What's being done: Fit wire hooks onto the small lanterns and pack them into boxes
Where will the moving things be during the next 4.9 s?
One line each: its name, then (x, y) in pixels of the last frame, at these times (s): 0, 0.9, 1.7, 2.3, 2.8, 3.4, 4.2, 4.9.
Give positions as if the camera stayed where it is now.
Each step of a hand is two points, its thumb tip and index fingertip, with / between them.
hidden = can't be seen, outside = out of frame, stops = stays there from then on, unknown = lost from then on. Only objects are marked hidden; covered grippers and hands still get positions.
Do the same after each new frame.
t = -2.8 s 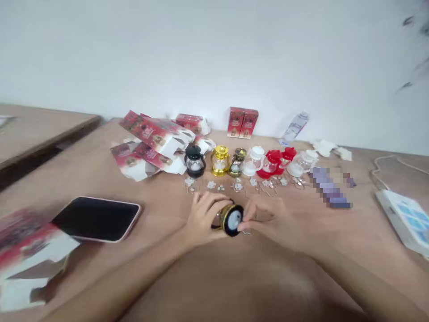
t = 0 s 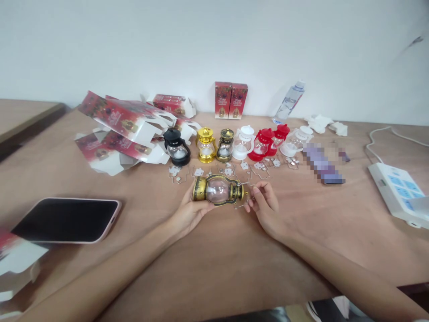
left hand: (215, 206)/(210, 178) (213, 203)/(208, 178) (216, 209)/(211, 179) (222, 207)/(209, 184) (226, 206)/(215, 180) (225, 205)/(211, 177) (218, 204)/(212, 175) (226, 205)/(216, 181)

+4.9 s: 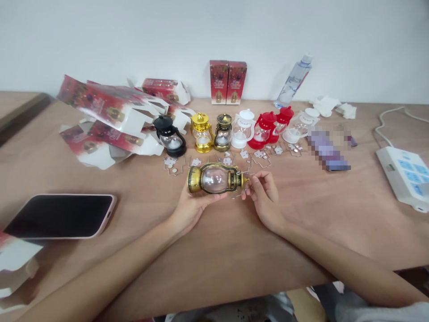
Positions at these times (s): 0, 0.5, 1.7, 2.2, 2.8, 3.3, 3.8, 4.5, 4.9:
antique bronze mini lantern: (214, 179) (215, 180) (220, 181) (219, 181) (219, 180) (219, 181) (220, 182) stops
left hand: (224, 196)/(214, 171) (221, 193)/(211, 167) (218, 199)/(213, 170) (218, 199)/(215, 169) (224, 198)/(217, 176) (226, 198)/(217, 178) (227, 198)/(220, 176) (225, 203)/(221, 180) (228, 202)/(223, 180)
right hand: (253, 177)/(254, 180) (253, 177)/(254, 180) (255, 176)/(256, 178) (256, 176)/(257, 178) (258, 176)/(260, 178) (257, 175)/(259, 178) (256, 175)/(257, 179) (253, 187)/(245, 169) (250, 188)/(241, 172)

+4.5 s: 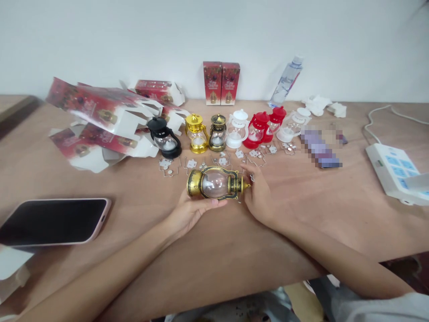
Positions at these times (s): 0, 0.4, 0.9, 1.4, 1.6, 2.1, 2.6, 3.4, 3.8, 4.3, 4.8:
antique bronze mini lantern: (215, 183) (217, 184) (217, 182) (218, 182) (218, 183) (215, 187) (216, 190) (223, 195) (224, 195) (226, 196) (229, 205)
left hand: (221, 202)/(216, 180) (224, 202)/(218, 180) (218, 197)/(214, 177) (208, 185)/(215, 174) (200, 178)/(215, 176) (198, 185)/(202, 176) (207, 187)/(200, 189) (213, 192)/(216, 188) (213, 192)/(213, 188) (214, 193)/(219, 188) (222, 206)/(233, 187)
right hand: (248, 186)/(240, 169) (245, 188)/(236, 172) (249, 184)/(239, 168) (248, 185)/(238, 169) (250, 185)/(238, 171) (249, 183)/(236, 171) (253, 179)/(241, 178) (247, 174)/(247, 177) (252, 174)/(251, 177) (249, 179)/(249, 183) (244, 177)/(247, 180)

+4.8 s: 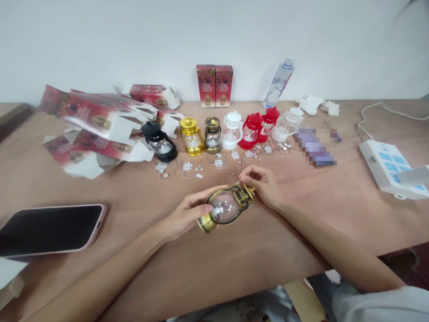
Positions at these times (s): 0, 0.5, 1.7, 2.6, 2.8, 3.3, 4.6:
antique bronze mini lantern: (225, 207) (216, 190) (222, 197) (218, 198) (229, 198) (234, 205) (250, 179)
thin wire hook: (240, 182) (235, 170) (239, 181) hidden hidden hidden hidden
red printed cardboard box: (88, 115) (88, 115) (88, 115) (88, 115) (88, 115) (88, 115) (18, 84)
left hand: (218, 208)/(228, 189) (214, 205)/(216, 181) (228, 220)/(222, 184) (219, 196)/(216, 182) (228, 187)/(226, 183) (240, 194)/(236, 193) (65, 116)/outside
right hand: (239, 178)/(242, 181) (251, 169)/(247, 171) (235, 188)/(237, 186) (230, 190)/(229, 187) (239, 185)/(228, 191) (243, 175)/(224, 192) unknown

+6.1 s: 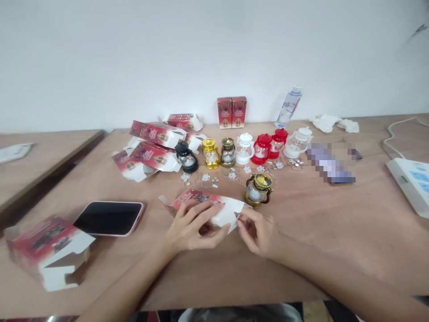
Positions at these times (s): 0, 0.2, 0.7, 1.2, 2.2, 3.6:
red printed cardboard box: (206, 207) (206, 207) (204, 207) (205, 210) (203, 211) (204, 216)
left hand: (223, 222)/(232, 215) (221, 221)/(233, 221) (217, 219)/(232, 220) (221, 224)/(236, 219) (224, 225)/(219, 224) (225, 236)/(225, 237)
right hand: (241, 224)/(232, 214) (241, 222)/(233, 212) (243, 220)/(234, 210) (247, 212)/(237, 210) (246, 222)/(244, 204) (241, 247)/(232, 238)

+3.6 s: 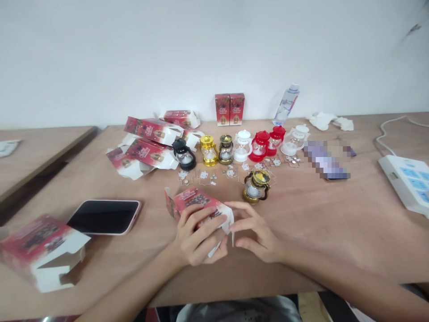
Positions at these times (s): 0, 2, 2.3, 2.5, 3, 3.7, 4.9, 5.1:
red printed cardboard box: (202, 213) hidden (207, 191) stops
right hand: (240, 242)/(231, 234) (251, 196)/(281, 164) (245, 192)/(261, 169) (249, 190)/(266, 168) (254, 190)/(266, 166) (271, 160)/(264, 163) (252, 201)/(258, 164) (253, 195)/(263, 156)

